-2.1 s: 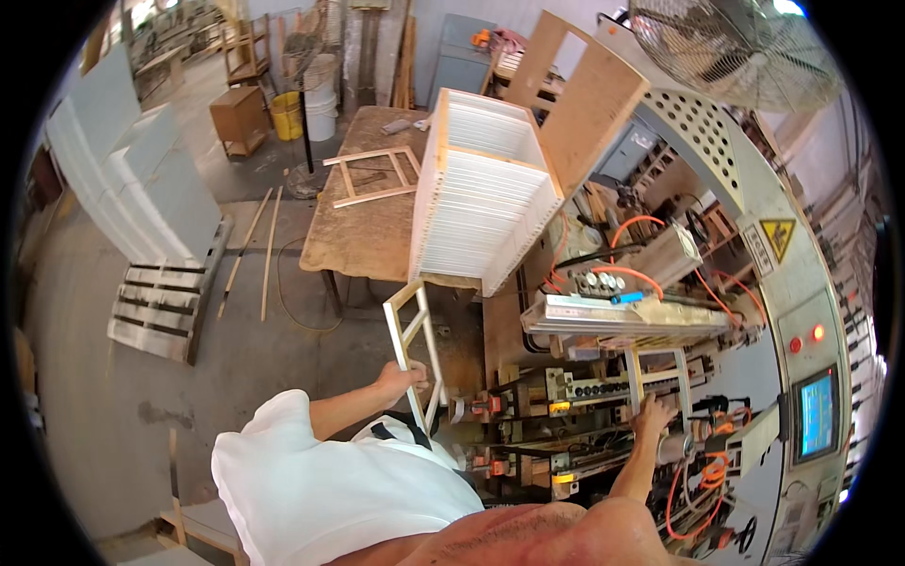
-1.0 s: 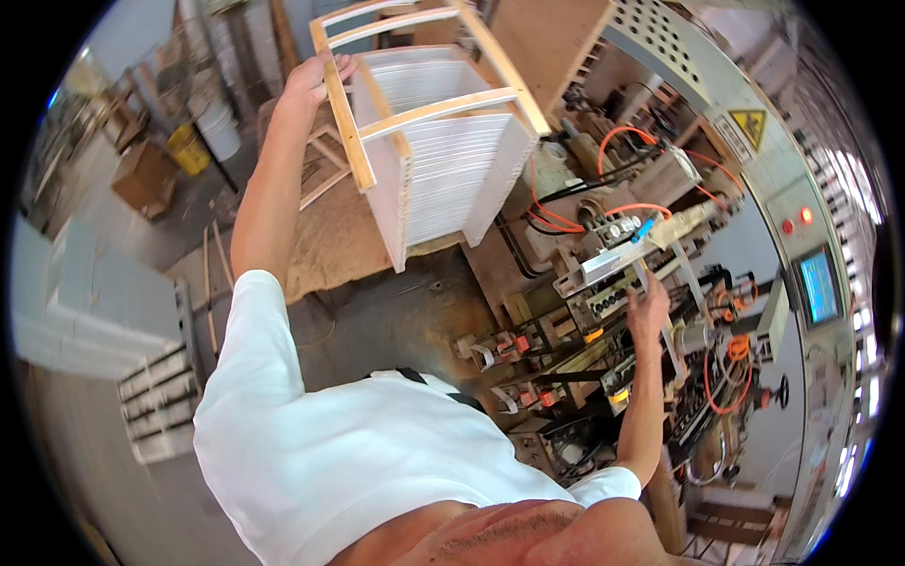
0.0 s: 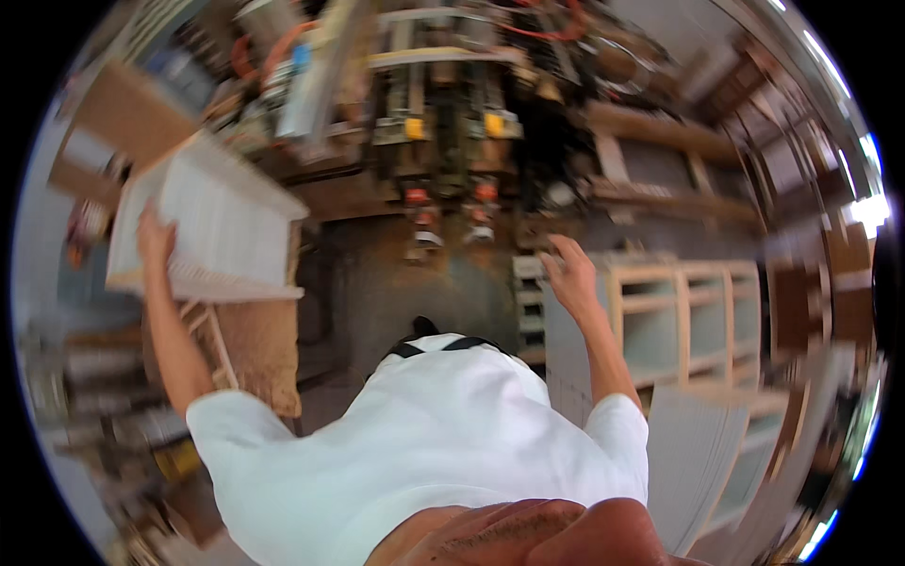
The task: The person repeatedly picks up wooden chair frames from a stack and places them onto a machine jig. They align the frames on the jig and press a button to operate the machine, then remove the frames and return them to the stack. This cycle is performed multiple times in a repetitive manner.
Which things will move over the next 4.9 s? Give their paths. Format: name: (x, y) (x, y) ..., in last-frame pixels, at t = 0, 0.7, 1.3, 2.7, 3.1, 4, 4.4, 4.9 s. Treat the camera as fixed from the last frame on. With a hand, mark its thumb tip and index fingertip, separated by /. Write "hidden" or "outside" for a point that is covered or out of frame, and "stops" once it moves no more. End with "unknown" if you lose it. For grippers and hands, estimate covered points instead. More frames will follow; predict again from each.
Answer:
wooden chair frame: (441, 38) (441, 38) (441, 38) (441, 38) (441, 38) (413, 34) (436, 86) (432, 147)
wooden chair frame: hidden (742, 465) (651, 295) (408, 80) (411, 70) (406, 15) (411, 22) (411, 29)
left hand: (170, 222)/(152, 201) (586, 329)/(592, 313) (610, 265)/(619, 267) (397, 127)/(410, 125) (396, 114)/(408, 113) (398, 58)/(421, 59) (414, 97)/(426, 98) (433, 196)/(447, 189)
right hand: (546, 258)/(552, 237) (713, 481)/(724, 484) (632, 335)/(646, 317) (465, 138)/(464, 122) (465, 128)/(462, 112) (440, 58)/(436, 50) stops

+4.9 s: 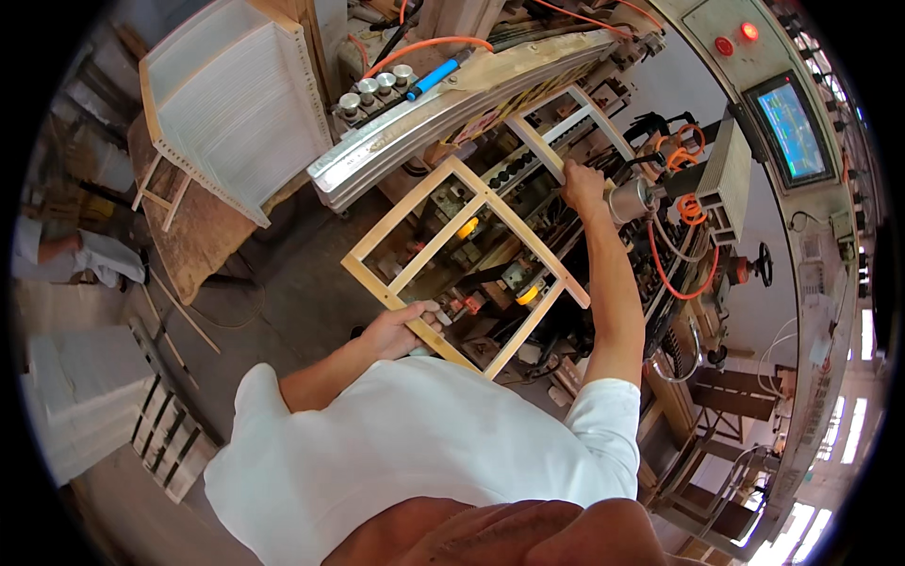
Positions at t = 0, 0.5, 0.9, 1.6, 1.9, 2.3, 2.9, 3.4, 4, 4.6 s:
wooden chair frame: (464, 269) (389, 311) (351, 316) (351, 317) (344, 308) (320, 308) (113, 285) (196, 53) (223, 38) (197, 49)
left hand: (420, 303)/(437, 307) (347, 331)/(361, 332) (328, 303)/(330, 307) (345, 306)/(346, 307) (352, 306)/(354, 306) (344, 321)/(346, 316) (65, 356)/(69, 323) (82, 91)/(100, 74) (204, 66)/(203, 53) (240, 78)/(239, 51)
right hand: (570, 182)/(572, 173) (571, 177)/(569, 161) (567, 175)/(572, 159) (571, 176)/(575, 161) (572, 175)/(578, 153) (581, 180)/(579, 148) (583, 180)/(587, 154) (525, 175)/(546, 148) (451, 344)/(471, 333) (453, 450)/(471, 445)

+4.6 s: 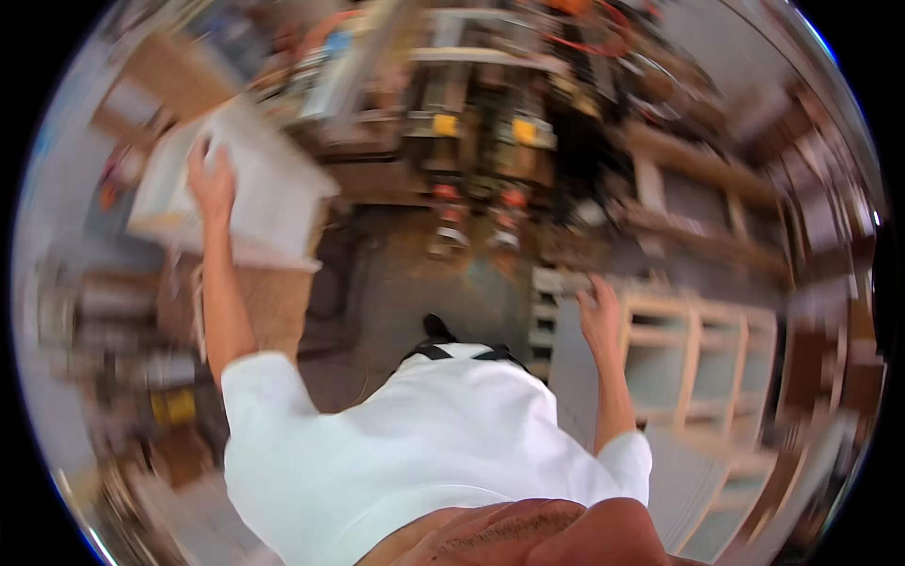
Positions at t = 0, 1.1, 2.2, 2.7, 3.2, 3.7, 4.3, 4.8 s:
wooden chair frame: hidden (692, 303) (460, 88) (465, 77) (473, 67) (471, 62) (457, 25) (461, 24)
left hand: (221, 147)/(207, 137) (649, 298)/(655, 304) (426, 125)/(433, 121) (428, 105)/(440, 103) (449, 97)/(457, 97) (444, 89)/(452, 89) (452, 77)/(458, 79) (446, 57)/(470, 62)
right hand: (582, 295)/(591, 277) (655, 343)/(671, 326) (498, 142)/(498, 127) (501, 122)/(497, 105) (489, 105)/(482, 89) (494, 95)/(487, 83) (489, 58)/(484, 55) (482, 61)/(478, 53)

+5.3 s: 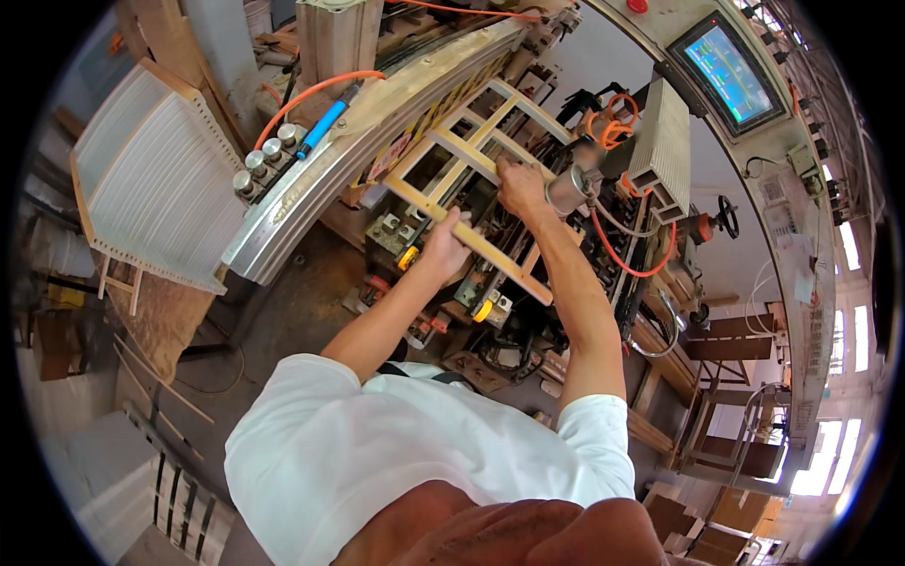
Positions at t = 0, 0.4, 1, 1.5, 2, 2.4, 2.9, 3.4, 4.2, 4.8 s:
wooden chair frame: (478, 209) (425, 286) (340, 354) (303, 376) (321, 364) (323, 371) (305, 374) (206, 382) (127, 121) (104, 137)
wooden chair frame: (520, 136) (505, 140) (503, 146) (509, 150) stops
left hand: (452, 207)/(467, 215) (390, 313)/(409, 316) (315, 384)/(330, 382) (289, 365)/(292, 368) (309, 354)/(311, 355) (315, 360)/(317, 362) (310, 372)/(313, 373) (239, 428)/(235, 411) (64, 152)/(72, 151) (132, 162)/(131, 128)
right hand: (507, 187)/(506, 170) (503, 186)/(502, 180) (502, 177)/(499, 160) (498, 177)/(502, 163) (503, 183)/(506, 163) (505, 180)/(503, 158) (506, 177)/(504, 154) (508, 167)/(509, 155) (373, 293)/(384, 269) (397, 389)/(413, 378)

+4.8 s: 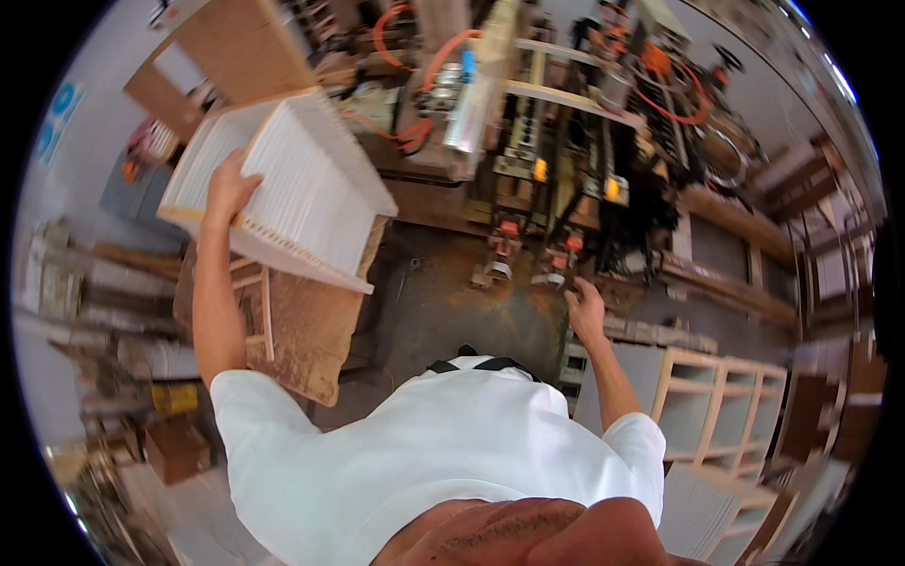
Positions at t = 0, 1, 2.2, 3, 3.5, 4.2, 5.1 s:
wooden chair frame: (566, 79) (566, 79) (566, 79) (566, 79) (566, 79) (566, 79) (566, 165)
wooden chair frame: hidden (720, 554) (606, 189) (578, 124) (583, 97) (567, 57) (564, 60)
left hand: (258, 175)/(242, 151) (609, 403)/(617, 387) (569, 222)/(582, 212) (543, 170)/(547, 159) (540, 134)/(548, 137) (548, 99)/(556, 111) (550, 204)/(564, 204)
right hand: (569, 293)/(579, 279) (687, 560)/(700, 564) (607, 277)/(615, 253) (587, 201)/(587, 184) (590, 162)/(590, 148) (574, 101)/(573, 97) (572, 105)/(569, 100)

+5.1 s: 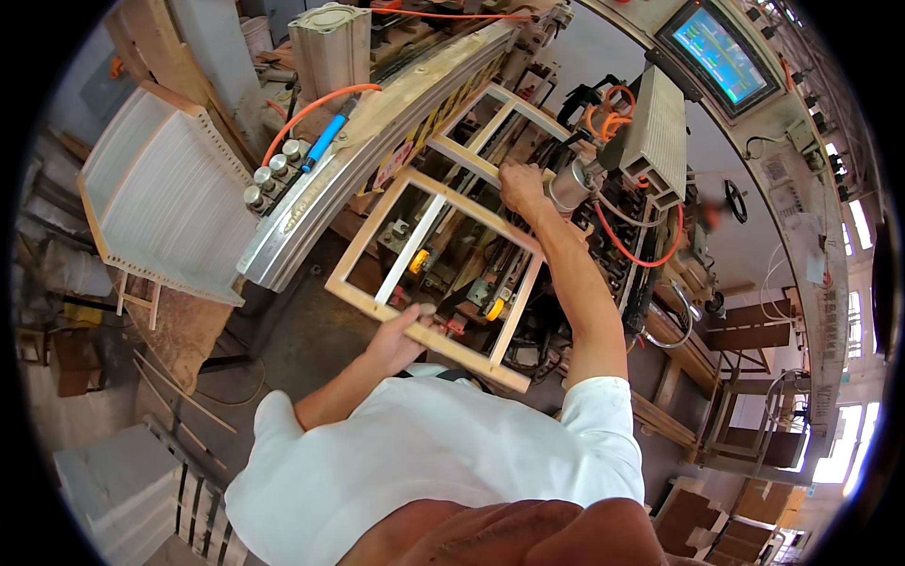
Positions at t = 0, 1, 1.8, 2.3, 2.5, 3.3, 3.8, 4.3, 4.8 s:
wooden chair frame: (441, 276) (330, 381) (322, 367) (263, 356) (185, 382) (127, 147) (127, 155) (115, 166) (121, 179)
wooden chair frame: (509, 139) (513, 148) (512, 158) stops
left hand: (414, 306)/(432, 309) (306, 364)/(312, 367) (329, 365)/(333, 364) (304, 388)/(306, 376) (233, 425)/(232, 405) (59, 176)/(68, 172) (105, 160)/(99, 153) (133, 166)/(118, 141) (431, 479)/(443, 466)
right hand: (511, 186)/(511, 178) (511, 182)/(511, 162) (505, 189)/(503, 156) (507, 189)/(510, 154) (508, 188)/(512, 154) (444, 192)/(459, 165) (389, 363)/(400, 349) (414, 430)/(423, 418) outside

